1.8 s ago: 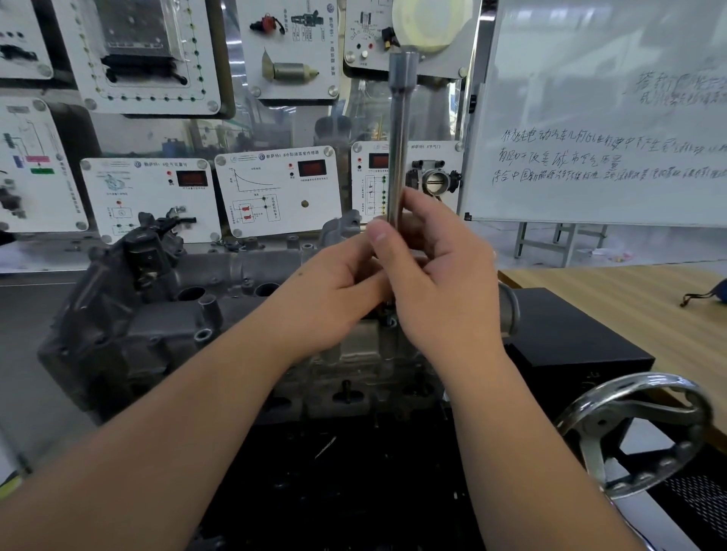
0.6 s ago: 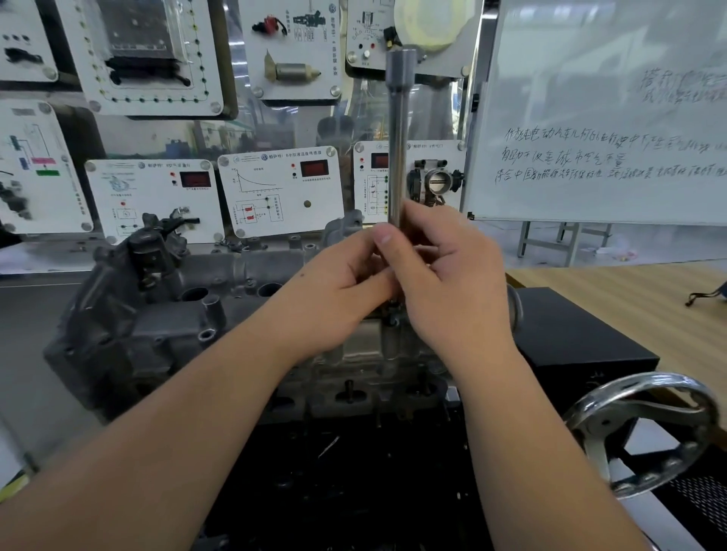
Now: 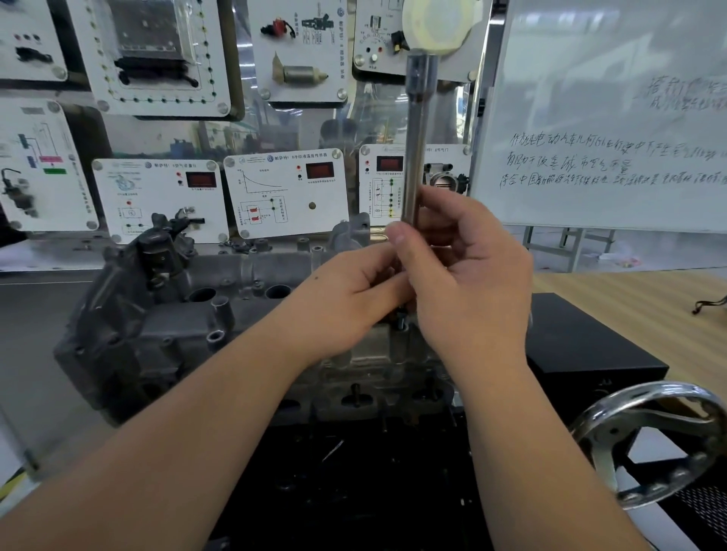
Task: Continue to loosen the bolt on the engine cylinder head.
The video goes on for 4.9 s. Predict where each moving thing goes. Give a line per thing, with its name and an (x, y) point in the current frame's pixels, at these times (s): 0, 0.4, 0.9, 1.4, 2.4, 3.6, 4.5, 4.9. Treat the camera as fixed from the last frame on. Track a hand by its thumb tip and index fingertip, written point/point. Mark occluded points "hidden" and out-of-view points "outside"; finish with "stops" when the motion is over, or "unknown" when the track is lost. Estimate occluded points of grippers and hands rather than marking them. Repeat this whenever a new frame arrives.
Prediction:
long steel socket extension bar: (413, 182) (435, 182) (430, 182) (440, 186) (425, 182) stops
left hand: (421, 264)/(430, 269) (423, 271)/(426, 275) (426, 274)/(427, 276) (425, 283)/(421, 273) (422, 273)/(419, 271) (414, 268)/(426, 273) (417, 268)/(421, 275) (418, 263)/(425, 279)
right hand: (397, 223)/(419, 171) (403, 214)/(422, 168) (410, 208)/(442, 147) (411, 207)/(433, 164) (414, 212)/(406, 191) (421, 214)/(437, 157) (416, 211)/(419, 165) (418, 212)/(420, 164)

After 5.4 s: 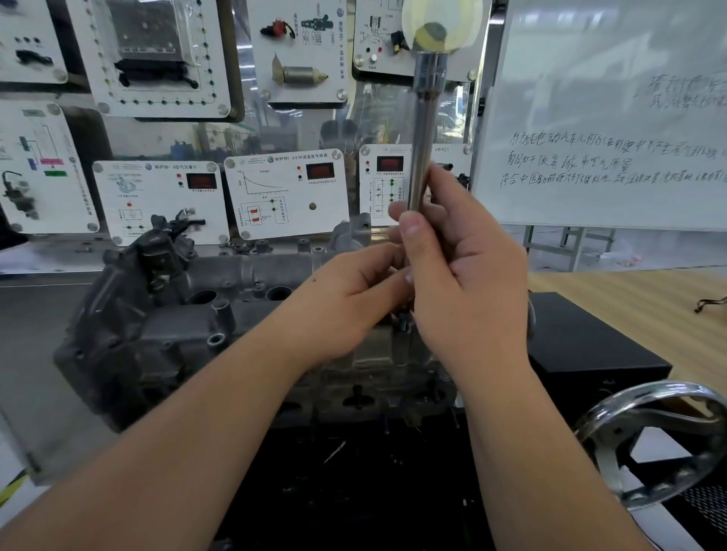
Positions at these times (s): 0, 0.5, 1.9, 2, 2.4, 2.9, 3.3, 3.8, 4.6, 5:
left hand: (417, 266)/(419, 282) (420, 266)/(426, 275) (426, 275)/(425, 282) (428, 274)/(421, 279) (425, 274)/(422, 264) (421, 271)/(418, 275) (422, 274)/(420, 273) (420, 265)/(422, 275) (423, 270)/(430, 269) (426, 275)/(427, 279)
right hand: (413, 215)/(423, 161) (412, 215)/(429, 161) (404, 217)/(428, 155) (413, 214)/(420, 168) (409, 215)/(424, 166) (412, 216)/(405, 182) (413, 216)/(431, 161) (413, 220)/(418, 166) (405, 223)/(415, 164) (405, 223)/(406, 181)

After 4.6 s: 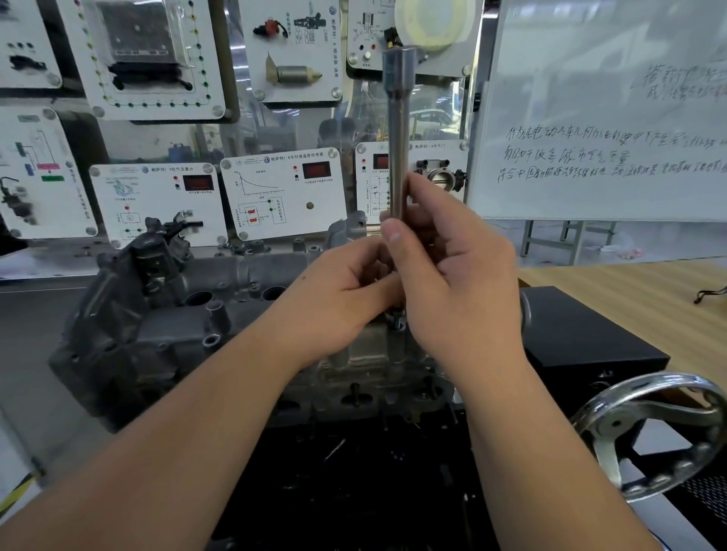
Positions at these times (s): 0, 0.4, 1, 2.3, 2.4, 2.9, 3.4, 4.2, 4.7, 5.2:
left hand: (416, 266)/(423, 265) (419, 271)/(421, 276) (415, 261)/(423, 269) (414, 260)/(431, 266) (417, 266)/(430, 267) (416, 269)/(435, 255) (416, 268)/(435, 246) (408, 260)/(425, 251) (411, 263)/(431, 246) (418, 268)/(437, 241)
right hand: (396, 220)/(405, 160) (396, 220)/(396, 177) (406, 218)/(415, 161) (405, 216)/(423, 154) (397, 217)/(412, 165) (390, 217)/(399, 182) (387, 223)/(388, 192) (400, 218)/(408, 173) (401, 217)/(412, 169) (395, 217)/(406, 175)

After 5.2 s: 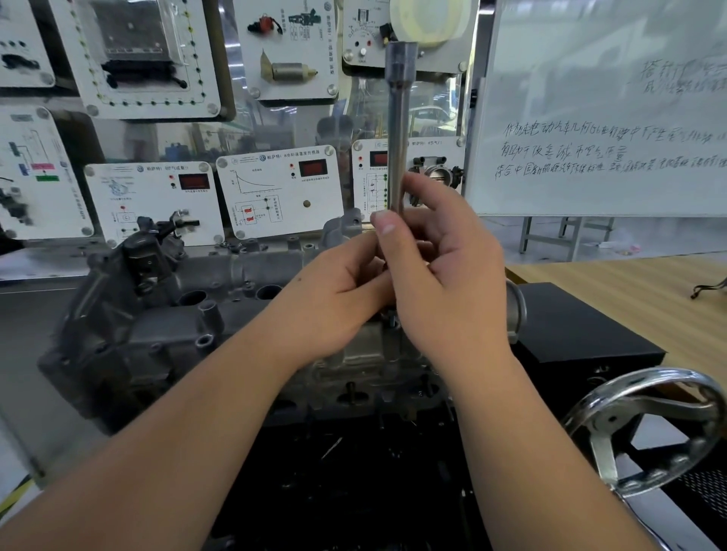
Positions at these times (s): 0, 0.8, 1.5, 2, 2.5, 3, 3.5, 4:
left hand: (412, 265)/(431, 237) (411, 260)/(428, 246) (416, 266)/(432, 242) (416, 263)/(429, 256) (409, 264)/(421, 258) (408, 262)/(416, 263) (404, 258)/(418, 259) (406, 259)/(427, 252)
right hand: (387, 213)/(399, 171) (398, 211)/(403, 168) (392, 212)/(392, 178) (394, 214)/(392, 180) (397, 214)/(383, 198) (404, 209)/(387, 193) (401, 209)/(390, 190) (397, 213)/(395, 176)

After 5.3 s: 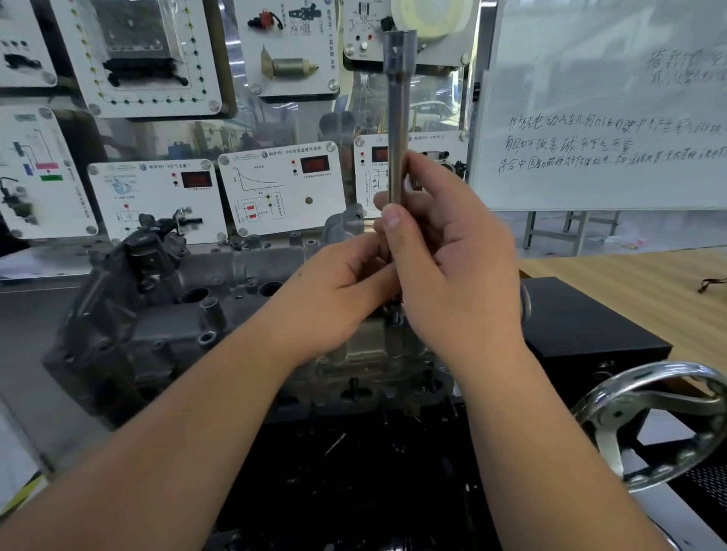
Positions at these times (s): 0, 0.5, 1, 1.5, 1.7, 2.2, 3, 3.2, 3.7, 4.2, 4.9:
long steel socket extension bar: (396, 165) (406, 164) (401, 165) (399, 165) (398, 164) (398, 165) (405, 165) stops
right hand: (391, 208)/(399, 151) (394, 203)/(420, 143) (386, 202)/(400, 160) (384, 204)/(396, 165) (400, 199)/(409, 151) (398, 202)/(404, 151) (400, 201)/(389, 175) (397, 199)/(398, 157) (395, 198)/(389, 177) (390, 199)/(387, 181) (406, 202)/(413, 152)

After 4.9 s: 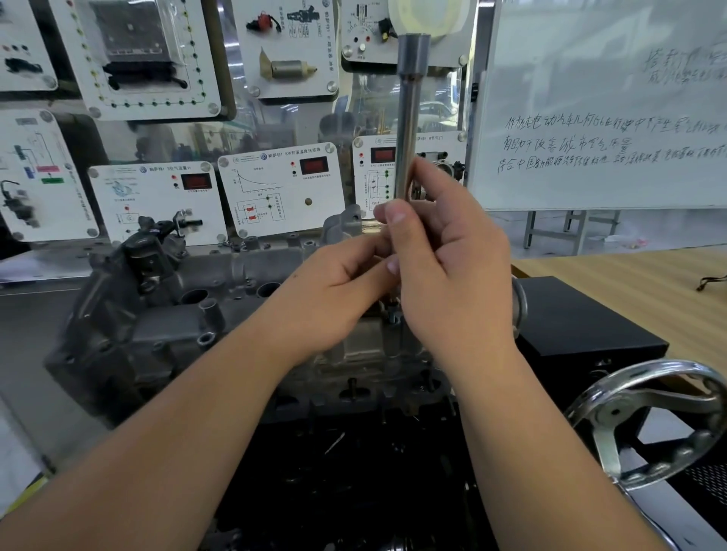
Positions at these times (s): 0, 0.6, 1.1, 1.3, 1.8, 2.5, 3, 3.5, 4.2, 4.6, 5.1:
long steel socket extension bar: (404, 167) (391, 166) (394, 166) (403, 166) (403, 165) (390, 165) (396, 165) (399, 165) (405, 164) (409, 164) (394, 164)
left hand: (406, 251)/(416, 257) (409, 257)/(431, 245) (410, 260)/(426, 270) (407, 258)/(428, 254) (409, 260)/(429, 250) (408, 266)/(422, 261) (407, 261)/(416, 261) (405, 260)/(417, 261) (403, 266)/(413, 253) (412, 263)/(424, 260) (411, 263)/(425, 252)
right hand: (401, 203)/(408, 154) (389, 203)/(396, 158) (379, 211)/(375, 194) (389, 203)/(392, 166) (388, 204)/(395, 161) (387, 207)/(394, 163) (392, 206)/(387, 172) (394, 203)/(380, 188) (385, 202)/(386, 178) (394, 198)/(406, 151) (384, 203)/(383, 177)

